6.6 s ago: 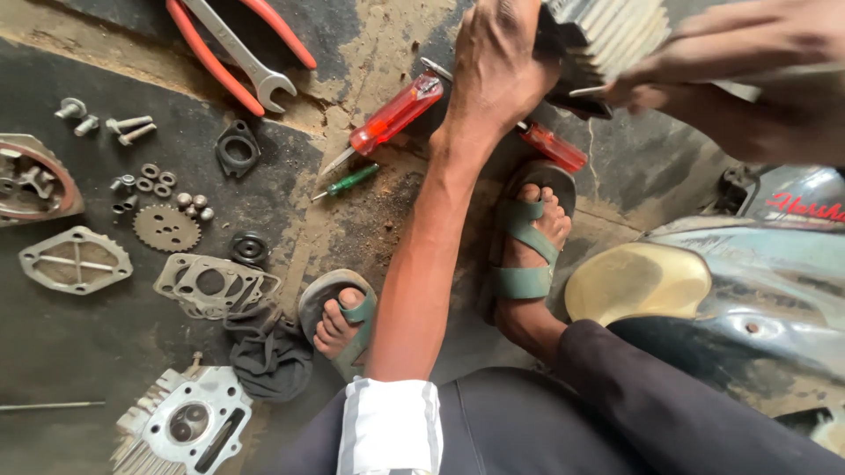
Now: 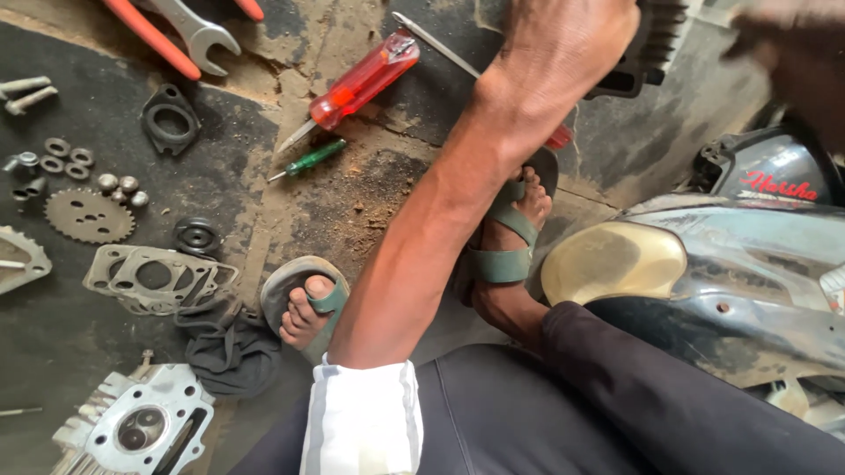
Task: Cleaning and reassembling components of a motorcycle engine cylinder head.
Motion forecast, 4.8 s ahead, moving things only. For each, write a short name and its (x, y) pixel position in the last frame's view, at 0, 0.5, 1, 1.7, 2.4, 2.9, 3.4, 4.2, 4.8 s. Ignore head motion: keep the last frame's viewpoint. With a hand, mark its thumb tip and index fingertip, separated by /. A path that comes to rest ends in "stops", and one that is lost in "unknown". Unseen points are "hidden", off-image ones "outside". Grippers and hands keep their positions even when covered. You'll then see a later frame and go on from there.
finned engine cylinder block: hidden hidden (645, 31) (644, 14) (651, 9) (652, 8) (657, 9) outside (663, 16)
long metal bolt: hidden (776, 58) (800, 62) (805, 65) (812, 97) (825, 83) (826, 58) (826, 56) (842, 108)

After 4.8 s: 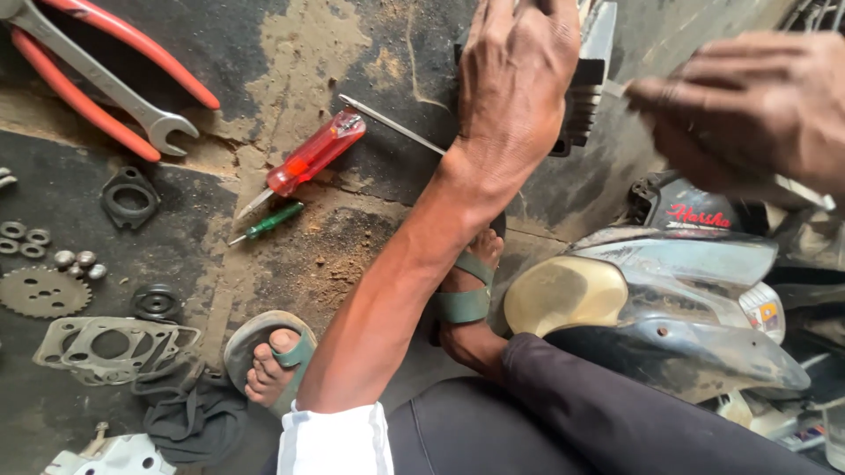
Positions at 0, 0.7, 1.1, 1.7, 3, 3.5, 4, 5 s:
finned engine cylinder block: (574, 77) (580, 71) (586, 81) (583, 69) (606, 64) (588, 72) (580, 68) (559, 75)
long metal bolt: (723, 145) (700, 150) (707, 175) (754, 118) (739, 55) (693, 13) (745, 83) (729, 93)
left hand: (535, 31)/outside (560, 34)/outside (551, 38)/(573, 13) (526, 49)/(551, 0) (560, 51)/outside (562, 60)/outside (545, 55)/outside (521, 67)/outside
right hand: (665, 121)/(638, 89) (663, 126)/(633, 85) (657, 147)/(631, 108) (694, 120)/(667, 89) (700, 54)/(694, 83) (744, 49)/(740, 43) (684, 88)/(688, 106) (663, 115)/(639, 91)

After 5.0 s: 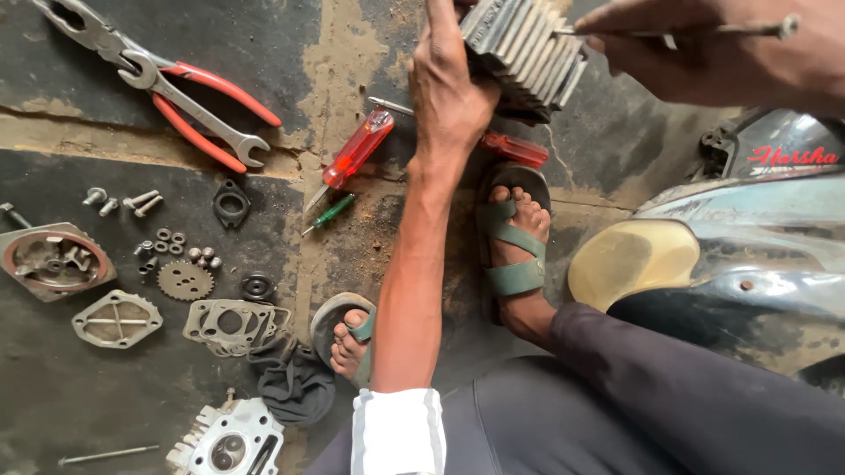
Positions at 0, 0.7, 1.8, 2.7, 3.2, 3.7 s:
finned engine cylinder block: (523, 53) (527, 59) (537, 65) (543, 69) stops
long metal bolt: (676, 30) (699, 74) (630, 61) (621, 69) (626, 80) (622, 83)
left hand: (489, 55)/outside (481, 63)/outside (490, 76)/(471, 43) (495, 77)/(476, 39) (483, 80)/(473, 46) (493, 79)/(475, 44)
right hand: (615, 66)/(590, 50) (612, 76)/(605, 92) (596, 62)/(581, 54) (583, 87)/(574, 79) (602, 82)/(587, 75) (568, 95)/(548, 91)

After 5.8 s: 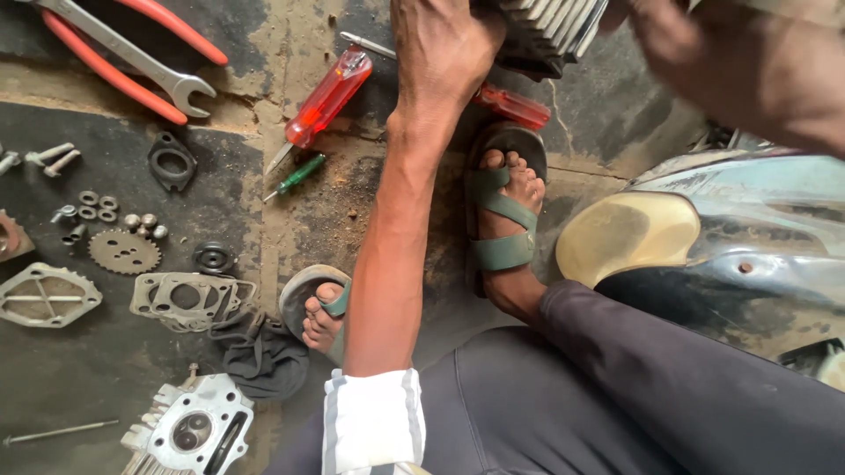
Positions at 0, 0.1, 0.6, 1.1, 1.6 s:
left hand: (480, 11)/(468, 7) (481, 11)/(469, 3) (473, 12)/outside (483, 12)/outside (486, 10)/outside

